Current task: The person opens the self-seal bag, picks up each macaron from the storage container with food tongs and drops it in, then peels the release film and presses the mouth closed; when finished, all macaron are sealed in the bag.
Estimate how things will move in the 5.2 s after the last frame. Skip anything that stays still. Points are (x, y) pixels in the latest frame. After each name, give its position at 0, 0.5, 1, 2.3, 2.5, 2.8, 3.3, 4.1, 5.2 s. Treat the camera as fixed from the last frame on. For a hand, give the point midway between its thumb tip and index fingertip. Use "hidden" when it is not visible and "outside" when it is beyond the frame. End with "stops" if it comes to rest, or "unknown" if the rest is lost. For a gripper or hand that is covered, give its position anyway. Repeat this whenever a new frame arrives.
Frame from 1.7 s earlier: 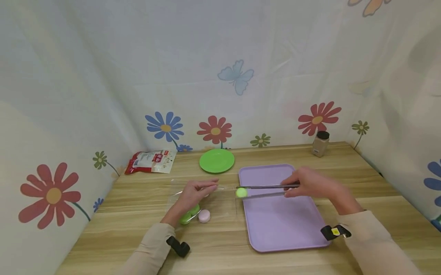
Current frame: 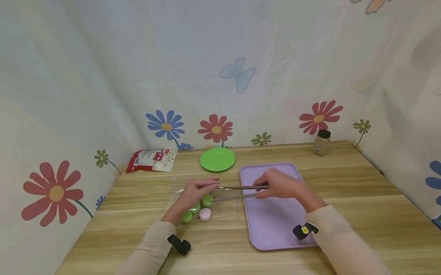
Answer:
metal food tongs: (245, 191) (269, 191) (290, 175) (319, 182) stops
green macaron: (207, 201) (207, 201) (207, 201) (207, 201) (207, 201) (207, 201) (207, 201) (207, 201) (215, 208)
clear self-seal plastic bag: (206, 201) (206, 201) (206, 201) (206, 201) (205, 201) (205, 201) (205, 201) (206, 203) (206, 216)
left hand: (214, 183) (215, 184) (214, 184) (215, 184) (215, 184) (215, 184) (215, 184) (214, 178) (199, 195)
right hand: (249, 193) (271, 190) (292, 180) (314, 183) (314, 186) (311, 182) (251, 183) (219, 217) (232, 205)

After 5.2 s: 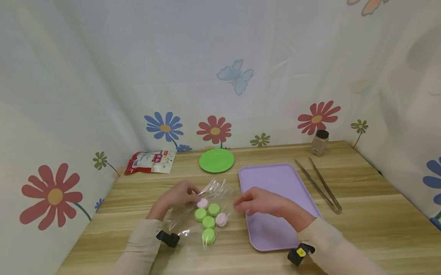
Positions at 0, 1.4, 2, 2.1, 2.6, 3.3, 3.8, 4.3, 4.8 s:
green macaron: (214, 209) (224, 215) stops
clear self-seal plastic bag: (205, 218) (221, 228) stops
right hand: (231, 206) (245, 197) (205, 183) (201, 183) (198, 188) (201, 177) (197, 186) (196, 191) (197, 186)

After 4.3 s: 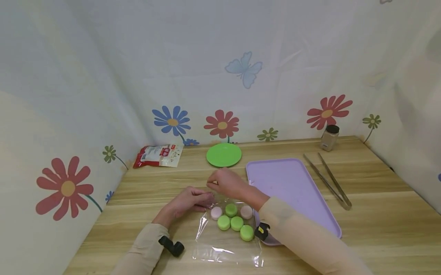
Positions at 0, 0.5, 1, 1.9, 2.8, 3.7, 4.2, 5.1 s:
right hand: (205, 185) (205, 181) (205, 181) (204, 182) (217, 170) (280, 179) (283, 184) (257, 184)

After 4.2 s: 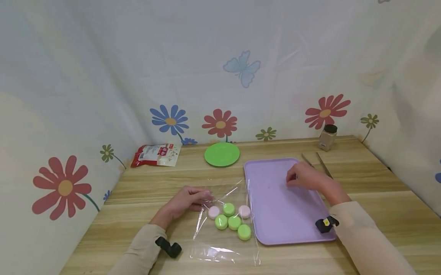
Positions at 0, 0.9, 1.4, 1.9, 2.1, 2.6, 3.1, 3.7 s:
left hand: (207, 192) (206, 192) (205, 190) (200, 184) (198, 184) (196, 184) (195, 185) (194, 187)
right hand: (281, 183) (254, 184) (247, 189) (242, 182) stops

